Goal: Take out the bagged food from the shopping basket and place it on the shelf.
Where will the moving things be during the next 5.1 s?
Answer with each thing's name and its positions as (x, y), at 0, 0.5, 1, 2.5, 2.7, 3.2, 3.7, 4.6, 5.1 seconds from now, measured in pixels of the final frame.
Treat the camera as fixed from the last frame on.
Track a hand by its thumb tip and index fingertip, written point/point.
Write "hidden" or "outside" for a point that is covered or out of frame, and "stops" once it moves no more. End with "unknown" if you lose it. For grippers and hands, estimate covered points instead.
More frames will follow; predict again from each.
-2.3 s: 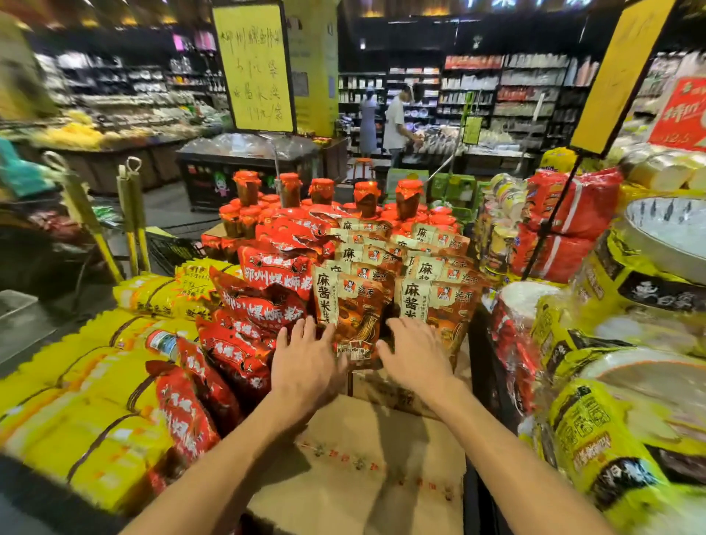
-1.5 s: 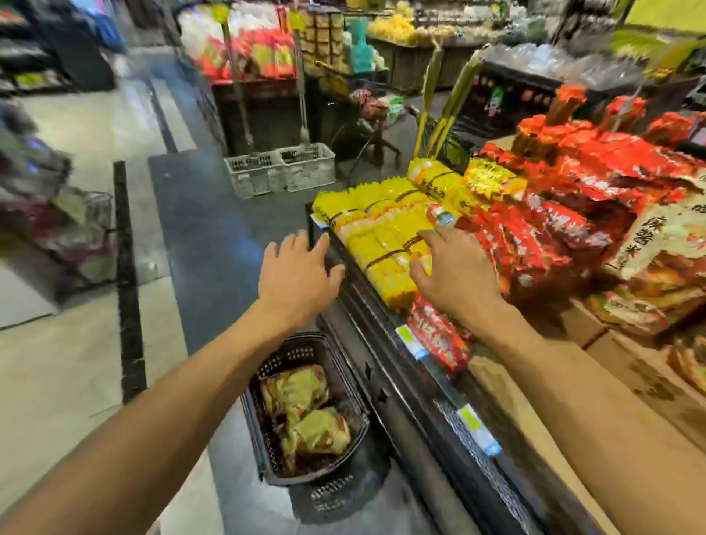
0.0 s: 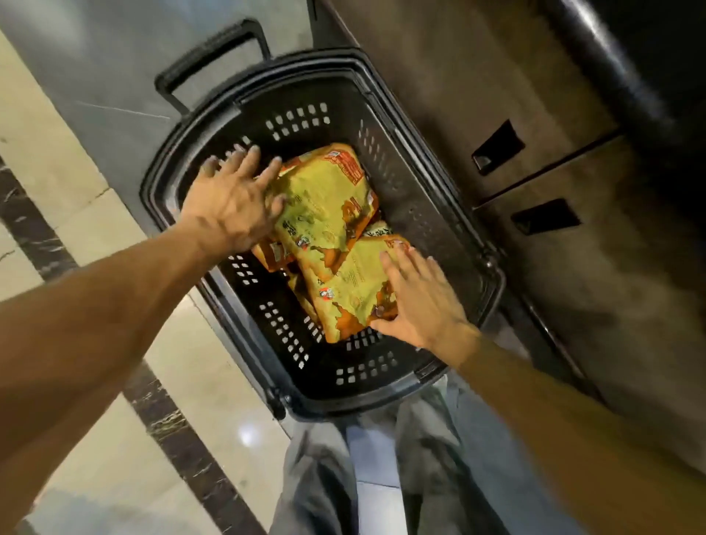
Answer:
left hand: (285, 190)/(275, 151) (319, 203)/(301, 166) (328, 200)/(318, 172) unknown
right hand: (367, 318)/(387, 242) (378, 312)/(374, 248) (399, 280)/(378, 235) unknown

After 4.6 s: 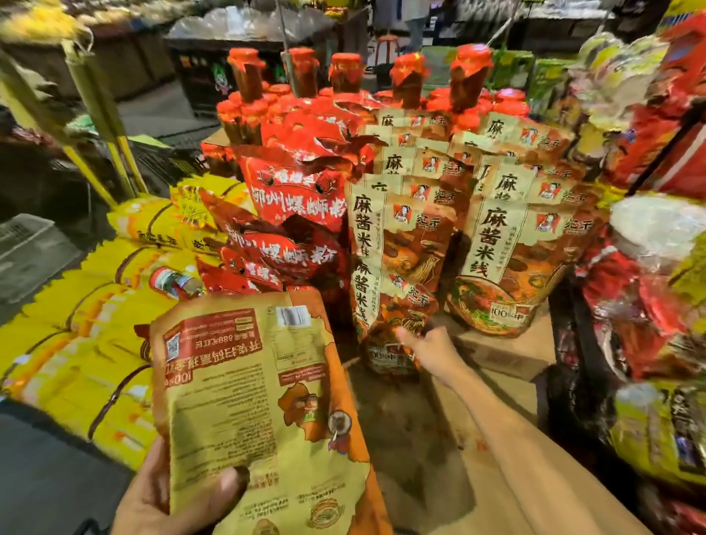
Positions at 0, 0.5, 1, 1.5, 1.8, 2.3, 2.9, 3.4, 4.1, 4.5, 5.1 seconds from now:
orange and beige rice noodle pouch: hidden hidden (286, 434) (338, 440) (397, 474) (427, 400) (490, 358) (518, 352) (495, 343) (495, 340) (480, 346)
right hand: (396, 329)/(403, 342) (388, 354)/(391, 339) (401, 348)/(410, 344) (433, 359)/(471, 332) (482, 417)/(456, 357) (476, 440)/(485, 407) (482, 397)/(491, 374) (499, 394)/(510, 369) (479, 378)/(484, 355) (489, 376)/(506, 358) (507, 358)/(536, 338)

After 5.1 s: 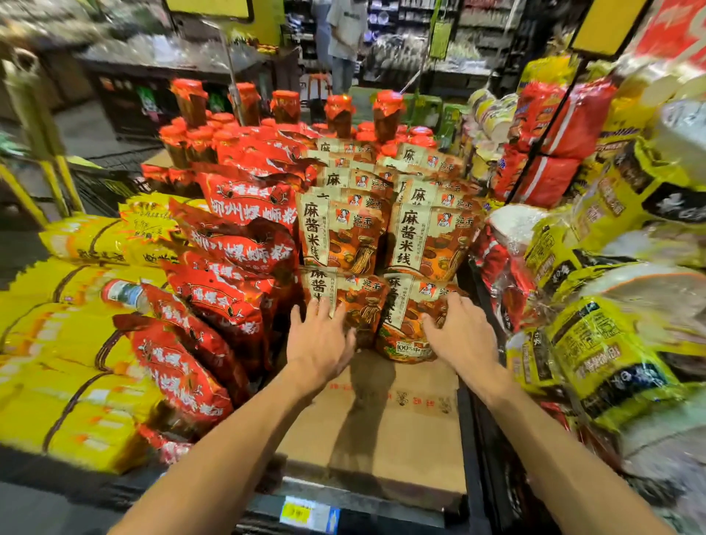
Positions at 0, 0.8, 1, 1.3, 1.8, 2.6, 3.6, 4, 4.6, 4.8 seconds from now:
left hand: (352, 325)/(341, 299) outside outside outside outside outside unknown
right hand: (423, 312)/(443, 299) (123, 505)/(151, 430) outside outside outside outside outside outside outside outside

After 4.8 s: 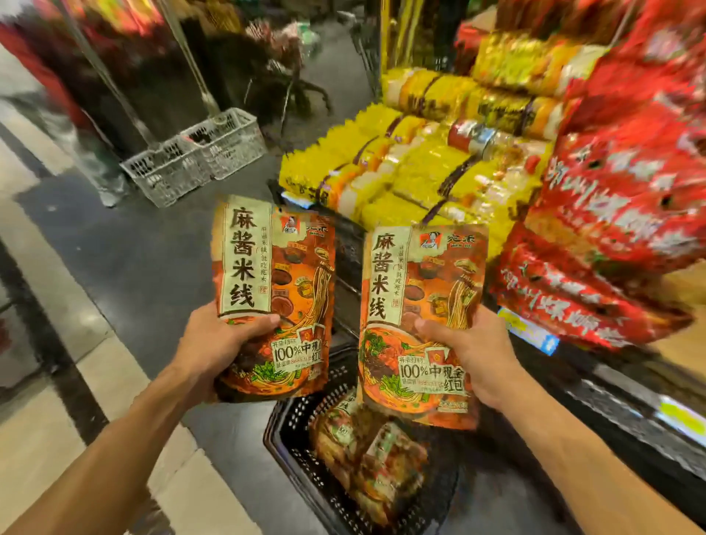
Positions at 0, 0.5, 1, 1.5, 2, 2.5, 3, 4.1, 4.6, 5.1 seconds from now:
orange and beige rice noodle pouch: (272, 298) outside outside outside outside outside outside outside outside outside
orange and beige rice noodle pouch: (420, 323) hidden hidden hidden hidden outside outside outside outside outside
left hand: (271, 304)/(256, 286) outside unknown
right hand: (422, 313)/(431, 287) outside unknown

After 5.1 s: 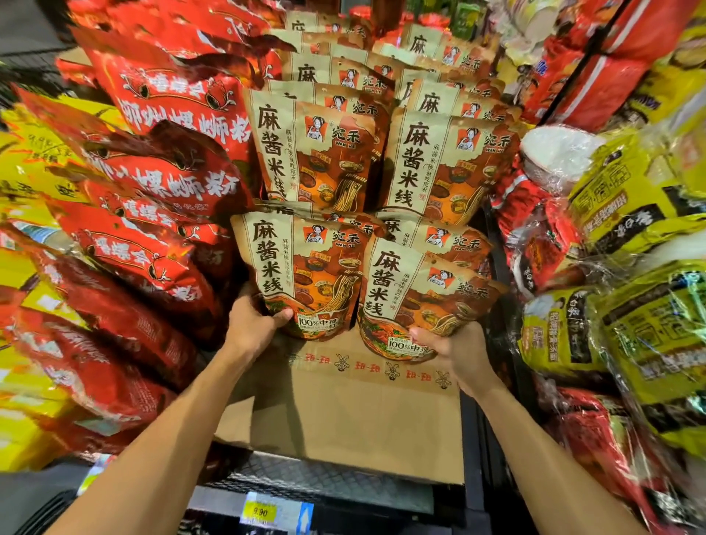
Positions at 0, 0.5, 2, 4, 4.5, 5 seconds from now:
orange and beige rice noodle pouch: (306, 272) (303, 280) (310, 254) stops
orange and beige rice noodle pouch: (422, 300) (419, 310) (410, 289) stops
left hand: (291, 311)/(277, 290) (289, 252)/(248, 217) unknown
right hand: (409, 329)/(420, 302) (450, 303)/(463, 282) outside outside outside outside

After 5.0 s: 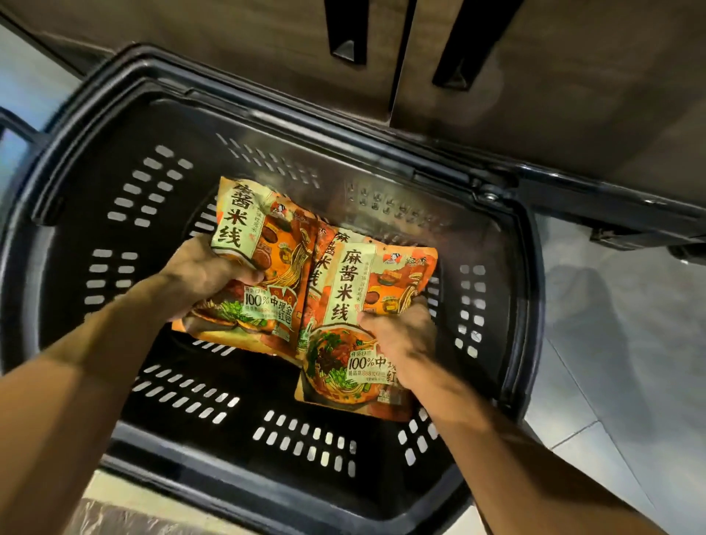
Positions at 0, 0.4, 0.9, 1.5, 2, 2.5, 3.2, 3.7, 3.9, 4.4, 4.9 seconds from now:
orange and beige rice noodle pouch: (254, 268) (100, 264) hidden hidden hidden hidden hidden hidden hidden hidden hidden
orange and beige rice noodle pouch: (362, 325) (331, 346) hidden hidden hidden hidden hidden hidden hidden hidden hidden
left hand: (262, 278)/(248, 259) (175, 317)/(163, 269) unknown
right hand: (358, 312)/(389, 311) (329, 343)/(340, 302) unknown

